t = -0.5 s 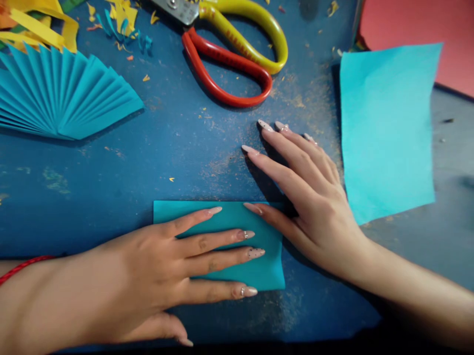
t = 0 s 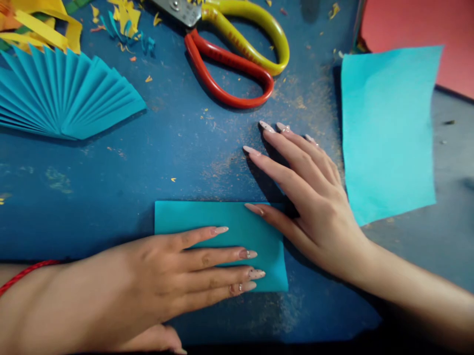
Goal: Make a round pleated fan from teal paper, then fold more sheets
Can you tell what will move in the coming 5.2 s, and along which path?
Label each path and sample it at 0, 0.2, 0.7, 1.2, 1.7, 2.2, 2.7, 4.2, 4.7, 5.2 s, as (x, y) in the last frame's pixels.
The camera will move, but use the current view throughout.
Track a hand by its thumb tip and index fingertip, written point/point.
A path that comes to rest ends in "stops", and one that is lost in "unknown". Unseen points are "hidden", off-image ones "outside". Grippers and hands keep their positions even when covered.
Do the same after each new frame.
left hand: (195, 352)/(249, 289) (194, 352)/(250, 290) (193, 348)/(256, 321) (188, 334)/(236, 342) (191, 336)/(237, 338) (191, 343)/(238, 336) (192, 340)/(238, 329) (193, 351)/(249, 300) (194, 344)/(247, 300) (190, 339)/(242, 303)
right hand: (252, 203)/(243, 149) (253, 202)/(244, 150) (252, 222)/(242, 170) (261, 244)/(257, 190) (255, 222)/(250, 199) (257, 220)/(248, 211) (264, 211)/(252, 209) (240, 255)/(214, 222) (235, 250)/(207, 216) (237, 238)/(208, 216)

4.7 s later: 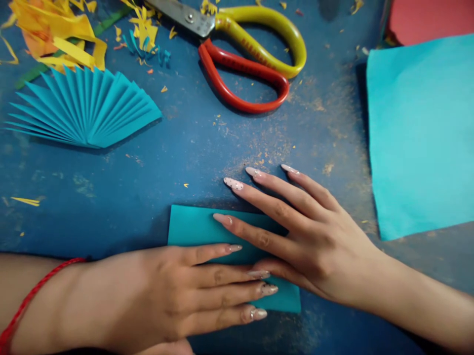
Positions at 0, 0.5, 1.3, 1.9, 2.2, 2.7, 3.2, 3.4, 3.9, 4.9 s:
teal paper sheet with crease: (233, 258) (232, 259) (233, 257) (232, 257) (232, 257) (231, 256) (230, 250) (227, 255) (225, 279) (233, 323)
left hand: (205, 353)/(261, 313) (201, 348)/(255, 315) (203, 346)/(259, 314) (202, 353)/(259, 313) (204, 354)/(260, 313) outside/(259, 315) outside/(287, 332) outside outside/(279, 345) (177, 327)/outside
right hand: (248, 258)/(219, 222) (250, 246)/(220, 222) (253, 251)/(225, 216) (254, 250)/(224, 217) (254, 249)/(225, 217) (250, 251)/(223, 218) (253, 247)/(221, 216) (250, 250)/(219, 215) (256, 263)/(229, 227) (276, 354)/(275, 310)

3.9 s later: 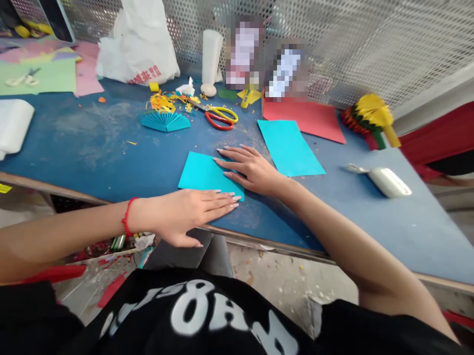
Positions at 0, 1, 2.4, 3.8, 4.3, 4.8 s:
teal paper sheet with crease: (212, 176) (214, 178) (211, 188) (231, 145) (217, 177) (199, 135)
left hand: (202, 242)/(237, 209) (179, 225)/(191, 193) (230, 172)/(184, 173) (234, 68)/(247, 107) (258, 151)/(237, 145) (213, 97)/(193, 93)
right hand: (226, 175)/(215, 163) (237, 218)/(235, 197) (239, 200)/(236, 196) (250, 133)/(254, 150) (237, 163)/(241, 171) (234, 163)/(237, 171)

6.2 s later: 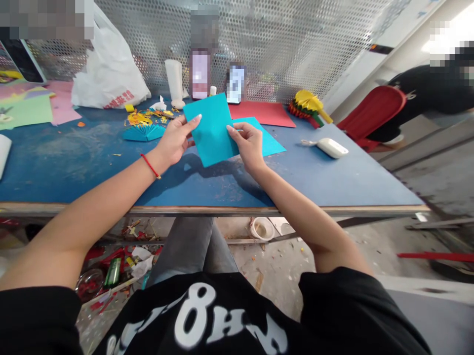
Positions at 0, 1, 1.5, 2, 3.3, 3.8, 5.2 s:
teal paper sheet with crease: (212, 128) (213, 148) (213, 148) (211, 129) (202, 155) (203, 155) (206, 154)
left hand: (202, 116)/(200, 120) (219, 157)/(214, 139) (218, 157)/(214, 140) (186, 113)/(186, 116) (199, 146)/(202, 137) (200, 157)/(200, 142) (212, 165)/(207, 143)
right hand: (228, 124)/(233, 132) (201, 160)/(214, 155) (204, 159)/(212, 156) (242, 109)/(249, 132) (233, 149)/(231, 156) (226, 148)/(235, 159) (228, 148)/(241, 162)

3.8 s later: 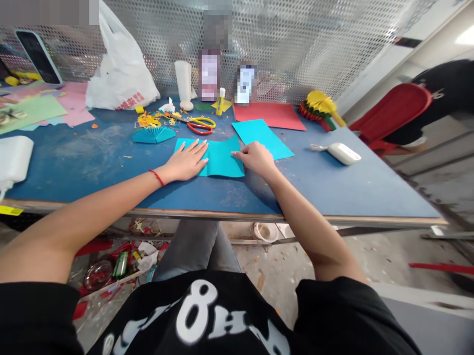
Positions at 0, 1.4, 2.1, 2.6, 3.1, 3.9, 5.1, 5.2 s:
teal paper sheet with crease: (210, 158) (213, 156) (212, 153) (213, 153) (213, 154) (196, 154) stops
left hand: (207, 160)/(207, 144) (218, 168)/(215, 145) (219, 174)/(217, 147) (222, 177)/(219, 145) (221, 177)/(219, 147) (223, 194)/(232, 164) (216, 230)/(238, 224) (214, 231)/(237, 225)
right hand: (233, 151)/(241, 162) (235, 151)/(248, 165) (236, 149)/(249, 162) (238, 149)/(252, 160) (238, 151)/(251, 162) (255, 132)/(266, 144) (218, 167)/(208, 167) (218, 167)/(209, 168)

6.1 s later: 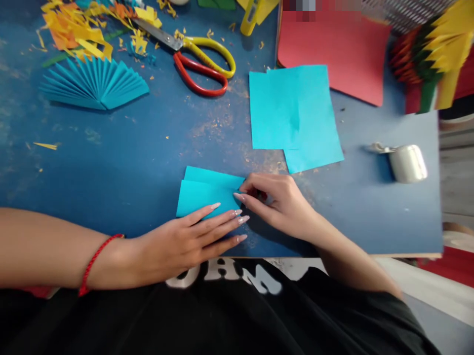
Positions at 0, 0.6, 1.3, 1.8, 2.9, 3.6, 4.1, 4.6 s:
left hand: (208, 249)/(241, 239) (213, 253)/(246, 233) (206, 256)/(245, 227) (201, 262)/(242, 219) (205, 249)/(237, 208) (206, 252)/(235, 220) (213, 237)/(234, 217) (192, 236)/(200, 211)
right hand: (238, 195)/(244, 204) (241, 180)/(249, 187) (243, 179)/(251, 186) (244, 177)/(251, 186) (247, 185)/(231, 161) (230, 193)/(207, 175) (223, 204)/(206, 173) (206, 244)/(196, 195)

